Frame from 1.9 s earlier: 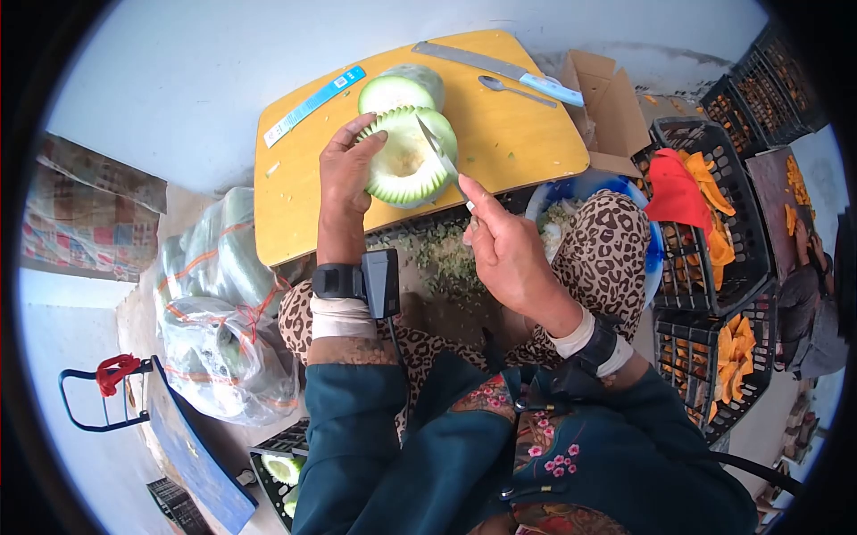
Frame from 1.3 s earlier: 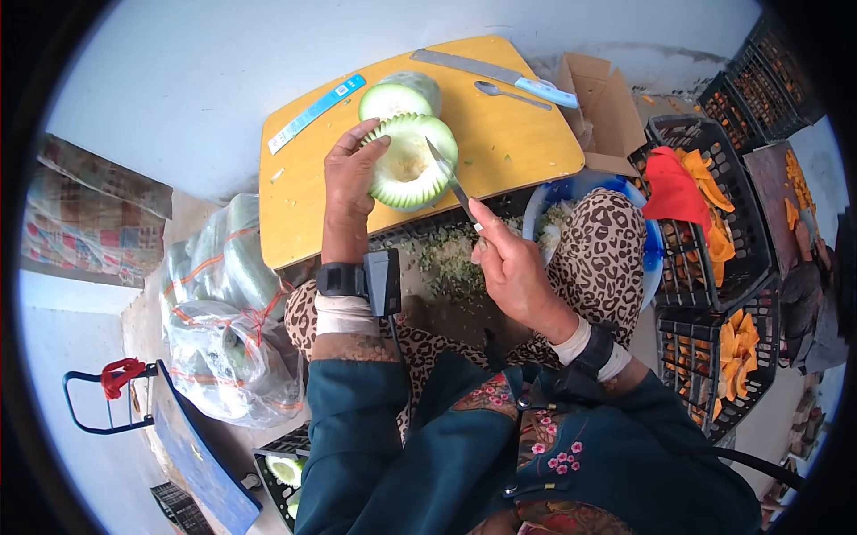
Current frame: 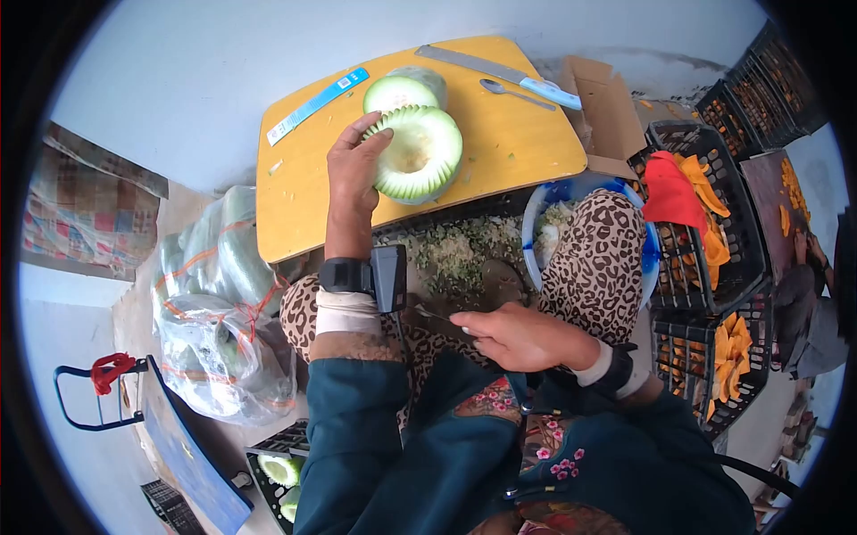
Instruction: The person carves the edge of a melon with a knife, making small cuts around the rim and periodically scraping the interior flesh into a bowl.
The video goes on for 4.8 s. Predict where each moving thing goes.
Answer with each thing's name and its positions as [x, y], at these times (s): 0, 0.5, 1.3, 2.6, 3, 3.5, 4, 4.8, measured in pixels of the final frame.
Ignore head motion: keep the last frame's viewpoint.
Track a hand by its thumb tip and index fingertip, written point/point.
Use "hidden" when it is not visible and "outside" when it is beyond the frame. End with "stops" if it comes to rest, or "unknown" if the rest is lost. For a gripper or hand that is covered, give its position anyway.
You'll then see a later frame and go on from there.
paring knife with white handle: [442, 318] [493, 212] [501, 222] [510, 194] [477, 184] [472, 186] [472, 188] [466, 184]
left hand: [388, 132]/[380, 116] [390, 132]/[383, 116] [445, 162]/[406, 122] [391, 213]/[342, 191] [390, 149]/[341, 149] [393, 145]/[348, 143] [393, 146]/[348, 140] [398, 153]/[353, 138]
right hand: [478, 326]/[457, 295] [520, 255]/[512, 218] [538, 277]/[522, 235] [544, 260]/[535, 212] [512, 243]/[498, 200] [507, 246]/[493, 201] [510, 251]/[495, 207] [505, 243]/[487, 198]

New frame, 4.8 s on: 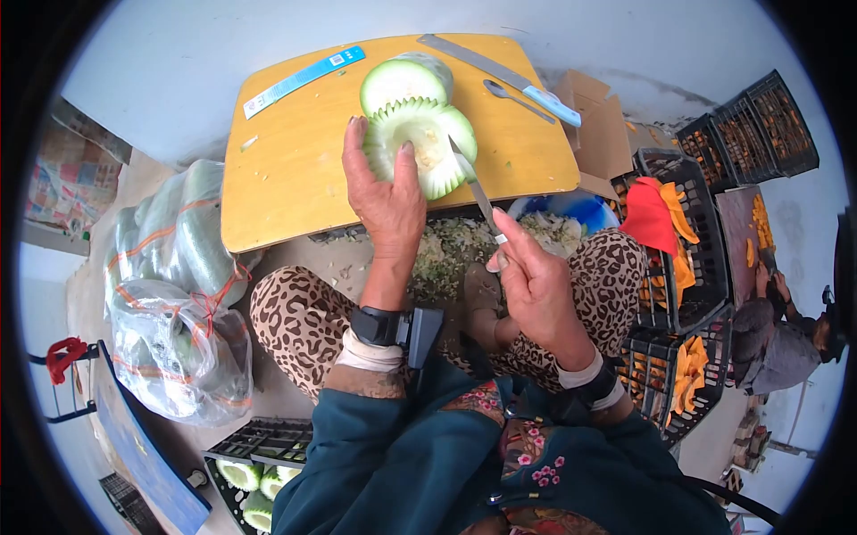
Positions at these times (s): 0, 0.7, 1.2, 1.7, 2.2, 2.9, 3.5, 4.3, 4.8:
paring knife with white handle: [478, 194] [461, 165] [480, 217] [492, 199] [472, 188] [474, 190] [461, 161] [468, 222] [481, 192]
left hand: [404, 148]/[355, 122] [393, 160]/[366, 125] [391, 154]/[363, 123] [386, 149]/[357, 116] unknown
right hand: [511, 262]/[499, 213] [488, 240]/[481, 188] [507, 292]/[499, 246] [513, 270]/[512, 223] [491, 259]/[489, 211] [496, 259]/[494, 212] [479, 236]/[480, 184] [493, 289]/[484, 244] [498, 261]/[500, 214]

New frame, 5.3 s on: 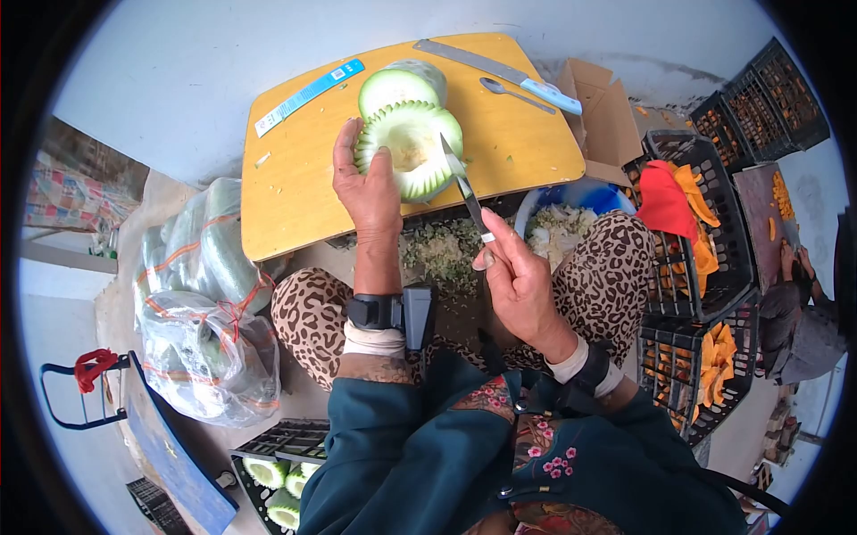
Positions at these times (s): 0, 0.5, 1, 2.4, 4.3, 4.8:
paring knife with white handle: [466, 191] [465, 187] [457, 174] [456, 165] [467, 195] [467, 196]
right hand: [496, 260]/[486, 213] [491, 256]/[484, 208] [492, 244]/[479, 194] [489, 255]/[479, 197] [493, 261]/[486, 213] [494, 268]/[488, 218]

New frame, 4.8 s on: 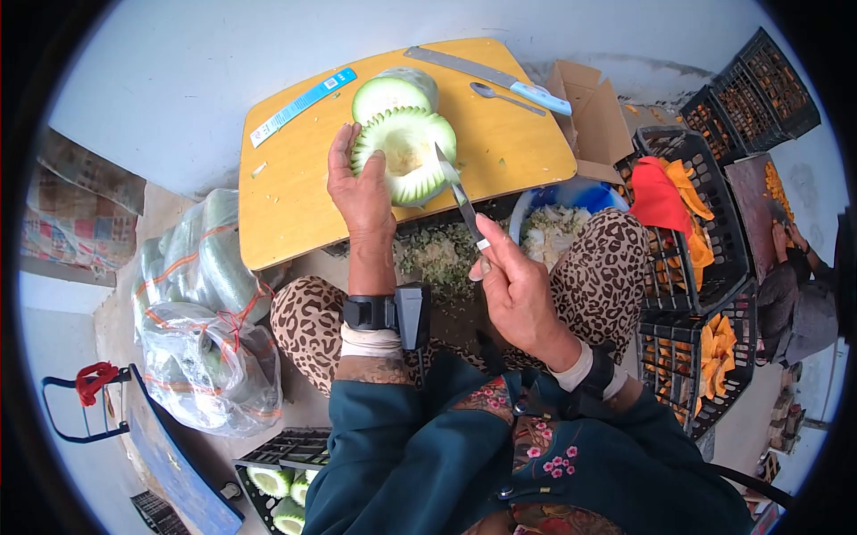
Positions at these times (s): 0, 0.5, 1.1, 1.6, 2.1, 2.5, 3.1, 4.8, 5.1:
paring knife with white handle: [461, 198] [461, 196] [443, 159] [446, 162] [463, 211] [474, 228] [500, 222] [467, 208] [464, 206]
right hand: [490, 267]/[482, 219] [485, 266]/[481, 217] [472, 228]/[464, 179] [473, 245]/[469, 191] [487, 275]/[484, 227] [514, 283]/[496, 243] [511, 270]/[510, 225] [502, 279]/[490, 230] [495, 282]/[485, 229]

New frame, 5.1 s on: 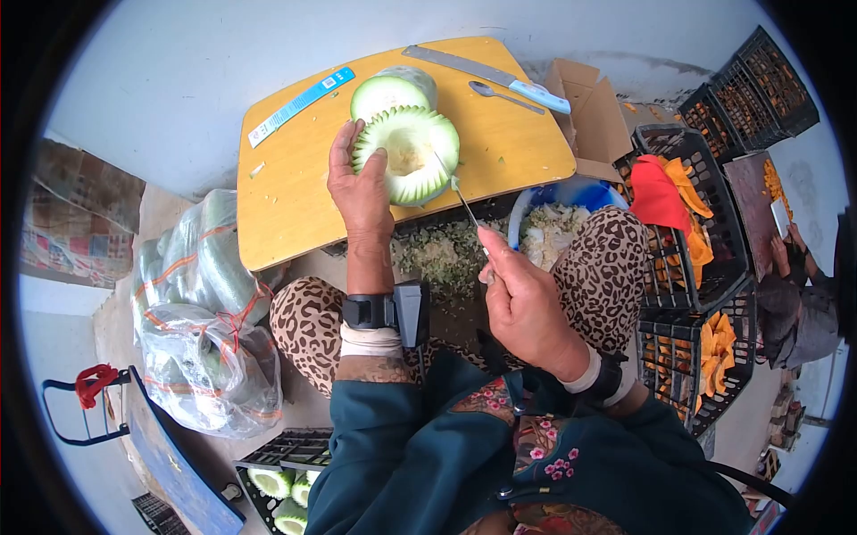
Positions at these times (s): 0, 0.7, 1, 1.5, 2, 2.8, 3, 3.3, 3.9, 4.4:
paring knife with white handle: [465, 205] [440, 164] [451, 184] [477, 248] [464, 192] [464, 193] [459, 187] [448, 170] [457, 194] [515, 210]
right hand: [495, 281]/[486, 228] [470, 246]/[464, 189] [487, 262]/[475, 212] [523, 303]/[503, 259] [501, 259]/[488, 212] [500, 259]/[486, 212] [494, 254]/[480, 208] [482, 239]/[472, 193] [492, 262]/[480, 218] [530, 277]/[525, 236]

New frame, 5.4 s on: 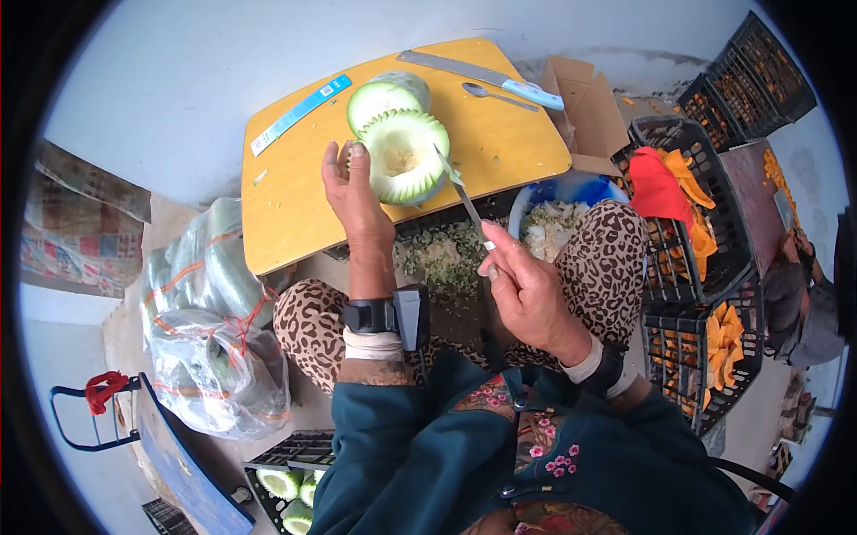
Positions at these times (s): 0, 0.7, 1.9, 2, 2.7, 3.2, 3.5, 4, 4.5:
paring knife with white handle: [465, 199] [459, 204] [429, 168] [430, 168] [471, 274] [455, 192] [450, 191] [451, 195] [446, 189]
left hand: [361, 148]/[336, 143] [387, 149]/[347, 142] [389, 155]/[344, 142] [384, 155]/[345, 143] stops
right hand: [500, 271]/[490, 224] [495, 275]/[483, 229] [464, 247]/[453, 195] [464, 246]/[453, 195] [504, 310]/[489, 267] [489, 262]/[480, 213] [485, 261]/[474, 212] stops

